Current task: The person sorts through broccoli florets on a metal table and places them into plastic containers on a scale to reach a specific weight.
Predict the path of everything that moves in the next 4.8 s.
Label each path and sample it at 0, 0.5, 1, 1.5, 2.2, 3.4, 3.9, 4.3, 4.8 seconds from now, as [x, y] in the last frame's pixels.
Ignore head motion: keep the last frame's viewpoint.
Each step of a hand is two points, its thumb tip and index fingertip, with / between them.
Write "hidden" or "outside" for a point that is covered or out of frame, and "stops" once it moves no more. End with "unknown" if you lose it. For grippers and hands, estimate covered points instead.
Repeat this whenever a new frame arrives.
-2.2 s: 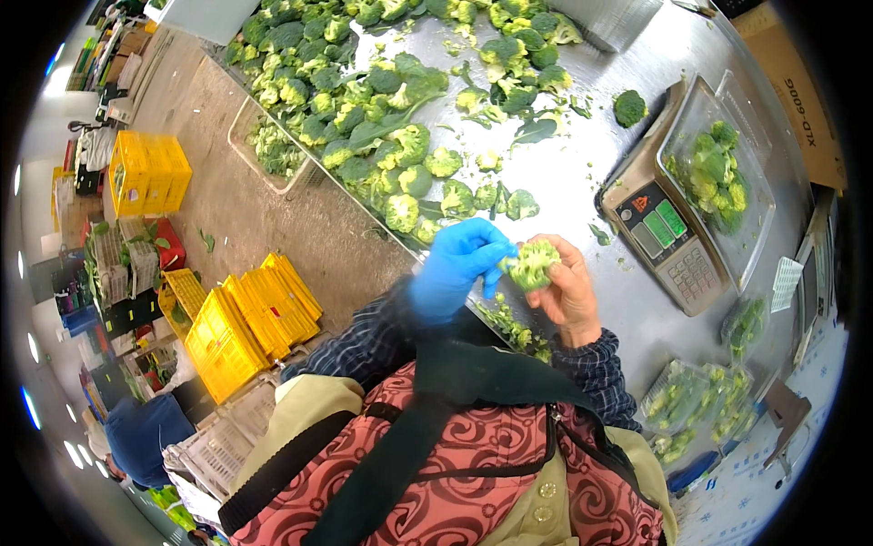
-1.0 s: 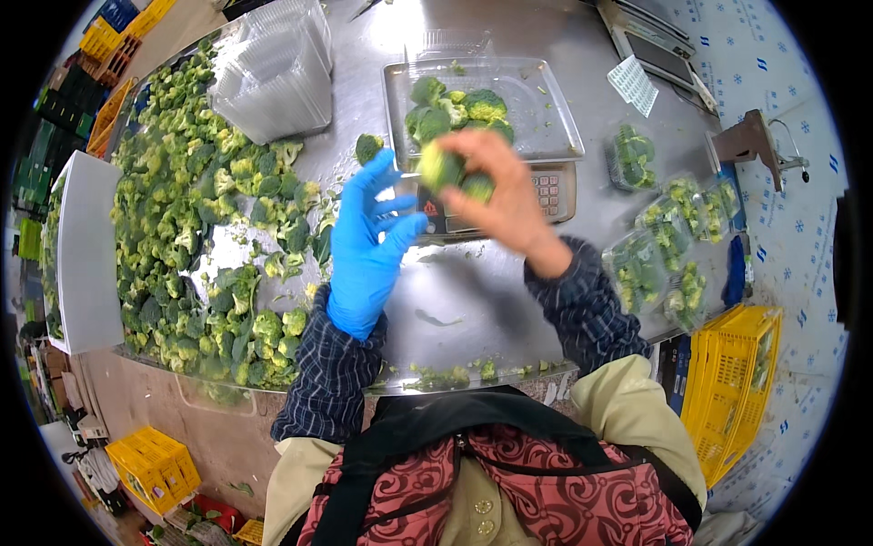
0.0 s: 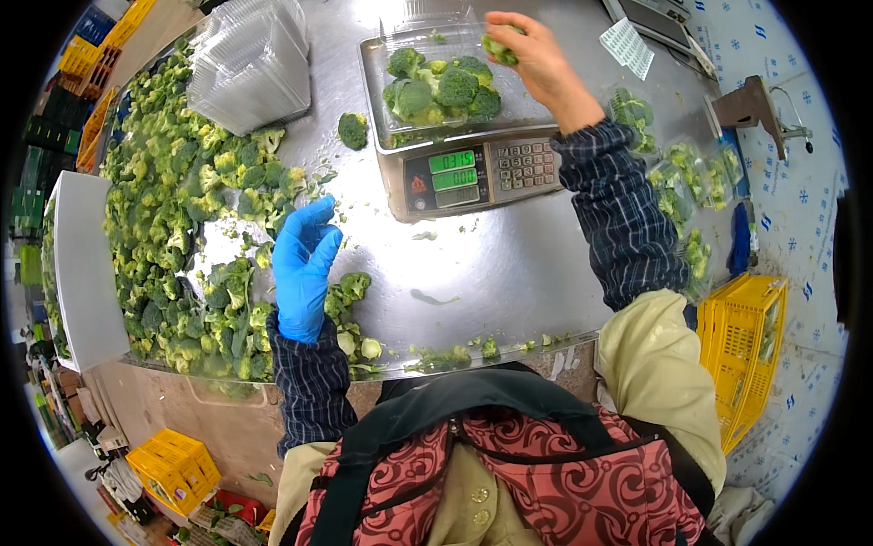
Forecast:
clear plastic clamshell container: [439, 85] [439, 85] [439, 85] [456, 91] [449, 83] [606, 231] [667, 295] [689, 279] [649, 275]
broccoli florets: [499, 49] [436, 53] [450, 51] hidden hidden hidden hidden hidden hidden
left hand: [338, 233]/[326, 205] [337, 240]/[328, 215] [380, 47]/[369, 27] [457, 67]/[439, 43] [385, 105]/[375, 95] [561, 230]/[559, 215] [672, 271]/[669, 256] [654, 230]/[654, 215] [634, 261]/[630, 254]
right hand: [491, 26]/[483, 19] [422, 60]/[427, 33] [507, 22]/[513, 20] [474, 44]/[485, 44] [509, 132]/[497, 89] [611, 298]/[613, 291] [650, 345]/[652, 344] [676, 318]/[675, 318] [649, 343]/[652, 338]

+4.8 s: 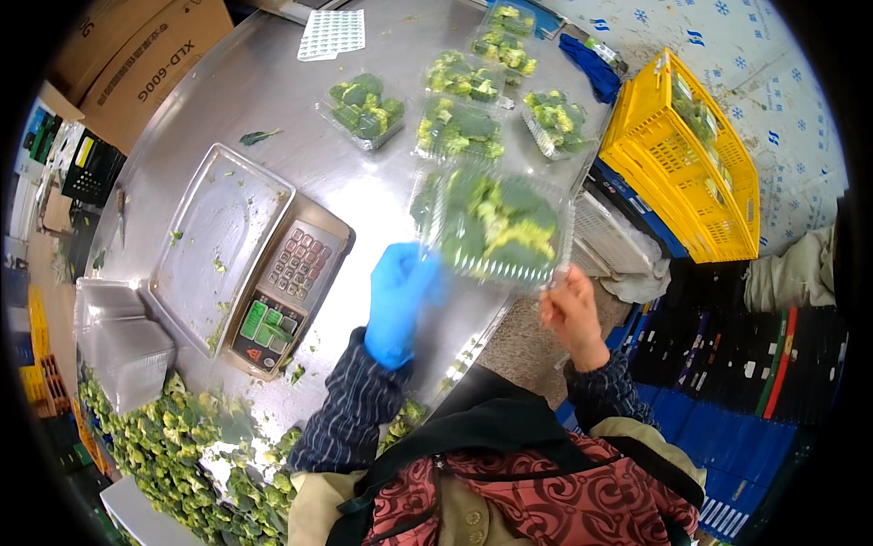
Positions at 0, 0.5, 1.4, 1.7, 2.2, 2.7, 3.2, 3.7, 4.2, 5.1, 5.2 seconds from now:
clear plastic clamshell container: [496, 224] [421, 331] [561, 130] [537, 109] hidden hidden hidden hidden hidden [537, 140] [537, 140]
clear plastic clamshell container: hidden hidden hidden hidden hidden [112, 339] [115, 323] [86, 334] [205, 238] [191, 270] [191, 270]
large broccoli piece: hidden hidden hidden hidden hidden hidden hidden [221, 492] [215, 472] [271, 460] [271, 462]
heap of broccoli florets: hidden hidden [281, 502] [281, 502] [281, 502] [279, 476] [295, 486] [295, 486] hidden hidden hidden
left hand: [433, 263]/[429, 255] [376, 376]/[372, 379] [372, 331]/[366, 316] [317, 397]/[314, 389] [283, 463]/[275, 458] [263, 476]/[253, 477] [217, 528]/[215, 544] [223, 495]/[206, 490] [210, 508]/[202, 471] [230, 478]/[220, 461] [228, 478]/[223, 462]
right hand: [550, 287]/[549, 279] [472, 368]/[478, 366] [572, 163]/[569, 163] [543, 152]/[543, 144] [102, 317]/[93, 304] [121, 350]/[125, 336] [118, 325]/[128, 317] [67, 321]/[80, 319] [229, 246]/[226, 235] [261, 467]/[238, 442] [261, 468]/[236, 442]

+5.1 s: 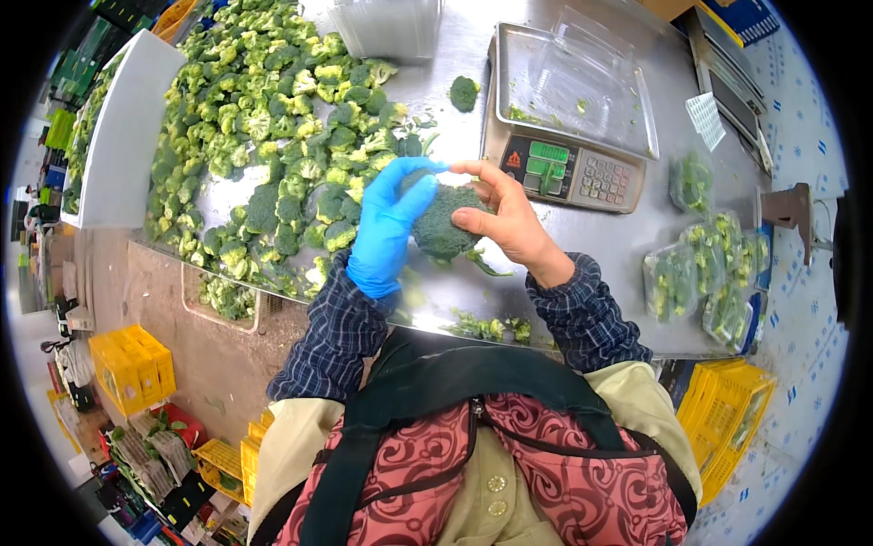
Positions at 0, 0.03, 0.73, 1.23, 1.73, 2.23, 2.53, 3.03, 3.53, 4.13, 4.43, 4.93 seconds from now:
large broccoli piece: [445, 221] [444, 223] [490, 182] [626, 92] [590, 100] [590, 108] [590, 108] [590, 108] [590, 108] [590, 108] [590, 108] hidden
halved broccoli head: [263, 209] [263, 209] [263, 209] [263, 209] [263, 209] [266, 205] [261, 209] [388, 194] [415, 172] [577, 131] [635, 81] [593, 116]
broccoli chunk: hidden hidden [437, 197] [524, 81] [545, 84] [561, 86] [561, 86] [561, 86] [561, 86] [561, 86] hidden hidden
broccoli chunk: hidden hidden hidden hidden hidden hidden hidden hidden hidden [503, 92] [562, 33] [567, 53]
left hand: [426, 179]/[430, 158] [424, 176]/[433, 163] [467, 202]/[460, 180] [543, 70]/[540, 60] [567, 78]/[553, 50] [272, 207]/[251, 199] [239, 211]/[252, 193] [364, 197]/[383, 165] [416, 194]/[398, 155] [523, 109]/[502, 63] [565, 52]/[557, 30] [593, 85]/[587, 73]
right hand: [456, 216]/[448, 174] [457, 217]/[450, 173] [524, 169]/[492, 159] [636, 96]/[629, 80] [606, 108]/[608, 84] [516, 135]/[507, 121] [429, 175]/[413, 149] [393, 188]/[380, 166] [425, 185]/[433, 151] [556, 124]/[575, 113] [622, 79]/[640, 66] [608, 104]/[602, 88]

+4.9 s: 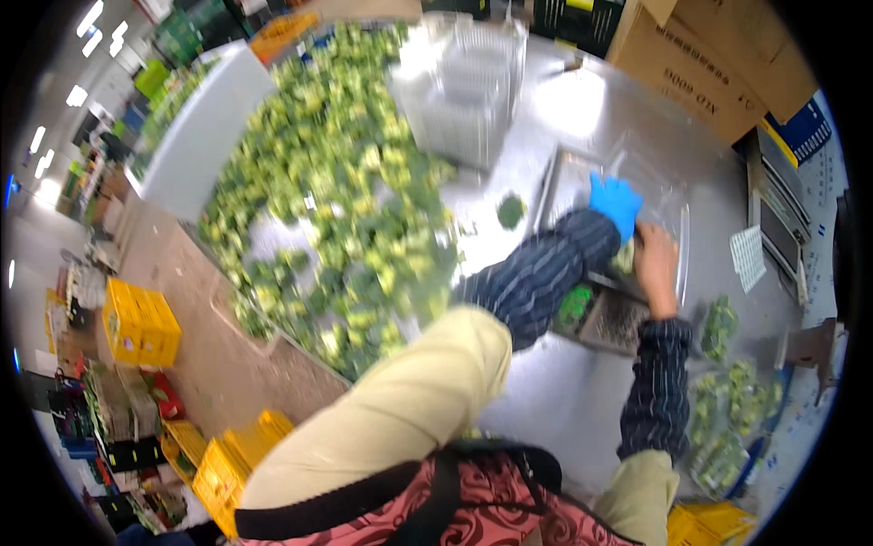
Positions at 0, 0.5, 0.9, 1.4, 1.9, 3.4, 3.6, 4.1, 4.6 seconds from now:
broccoli chunk: [611, 188] [611, 207] stops
round broccoli floret: hidden [442, 304] [443, 300] [448, 302] [529, 298] [649, 221] [659, 210] [641, 221] hidden
broccoli floret: hidden hidden [357, 275] [391, 292] [383, 306] [643, 204] [625, 236] stops
left hand: [634, 220]/[632, 206] [400, 263]/[393, 249] [365, 282]/[359, 259] [402, 313]/[406, 302] [397, 312]/[398, 290] [653, 205]/[649, 179] [624, 229]/[623, 188] [609, 213]/[609, 182] [576, 193]/[576, 169]
right hand: [644, 243]/[642, 226] [553, 292]/[551, 274] [444, 311]/[441, 282] [475, 294]/[458, 273] [541, 303]/[545, 280] [635, 232]/[657, 200] [651, 214]/[667, 200] [636, 221]/[642, 222] [629, 230]/[634, 204]

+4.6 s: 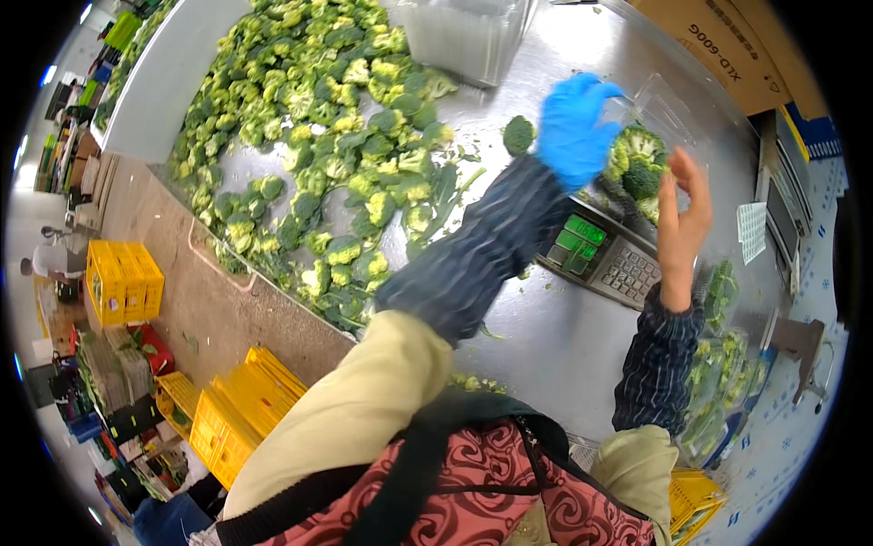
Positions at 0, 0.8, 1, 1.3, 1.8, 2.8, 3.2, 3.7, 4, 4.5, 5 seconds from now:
broccoli florets: hidden [288, 194] [261, 238] [337, 249] [317, 229] [312, 248] [621, 89] [655, 142] stops
broccoli floret: hidden hidden hidden hidden [349, 211] [404, 203] [701, 192] [684, 196] stops
small broccoli floret: hidden hidden hidden hidden hidden hidden hidden hidden hidden [699, 245] [671, 274]
left hand: [603, 124]/[604, 97] [272, 188]/[277, 166] [249, 214]/[259, 208] [345, 257]/[345, 230] [318, 242]/[319, 215] [314, 208]/[325, 177] [622, 101]/[621, 72] [669, 165]/[664, 133] [672, 139]/[660, 102] [624, 115]/[619, 102] [632, 179]/[641, 134]
right hand: [660, 175]/[668, 149] [432, 254]/[425, 230] [376, 271]/[369, 239] [375, 247]/[360, 209] [373, 218]/[359, 195] [430, 216]/[423, 199] [693, 205]/[683, 195] [680, 194]/[683, 193] [680, 196]/[688, 188] [705, 216]/[713, 204] [676, 248]/[681, 227]

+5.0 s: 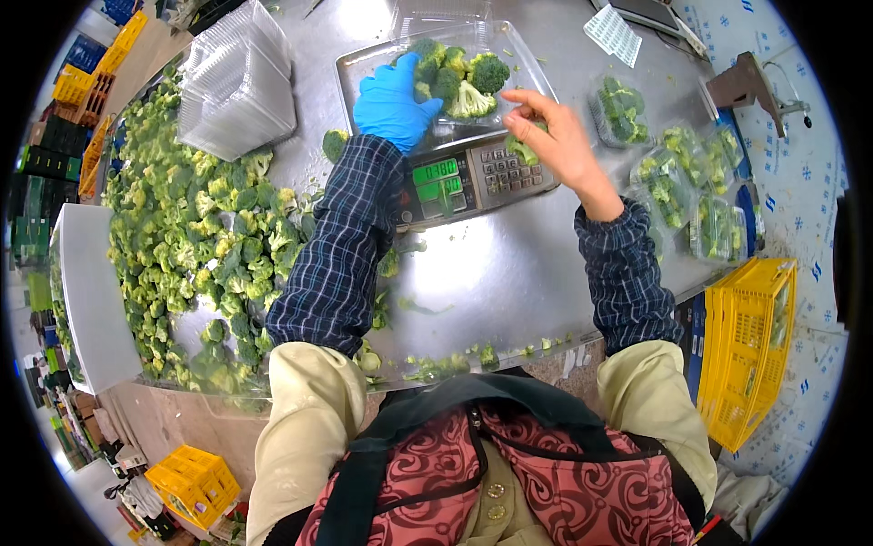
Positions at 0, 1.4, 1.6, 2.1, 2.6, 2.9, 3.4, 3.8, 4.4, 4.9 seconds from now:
small broccoli floret: [525, 145] [455, 312] stops
small broccoli floret: hidden hidden hidden [323, 249] [295, 288] [296, 252] [328, 118] [362, 83] hidden hidden
tiny broccoli floret: hidden hidden hidden hidden [368, 312] [380, 229] hidden hidden hidden hidden
left hand: [436, 102]/[413, 62] [386, 273]/[376, 241] [357, 257]/[355, 232] [328, 252]/[321, 242] [300, 294]/[289, 285] [302, 258]/[290, 244] [333, 123]/[321, 111] [364, 90]/[353, 77] [315, 122]/[301, 109] [383, 85]/[388, 78]
right hand: [508, 122]/[507, 99] [452, 316]/[443, 290] [452, 306]/[444, 282] [449, 302]/[440, 279] [386, 325]/[370, 318] [394, 236]/[380, 216] [521, 69]/[521, 43] [548, 83]/[551, 65] [537, 56]/[535, 52] [464, 27]/[468, 19]

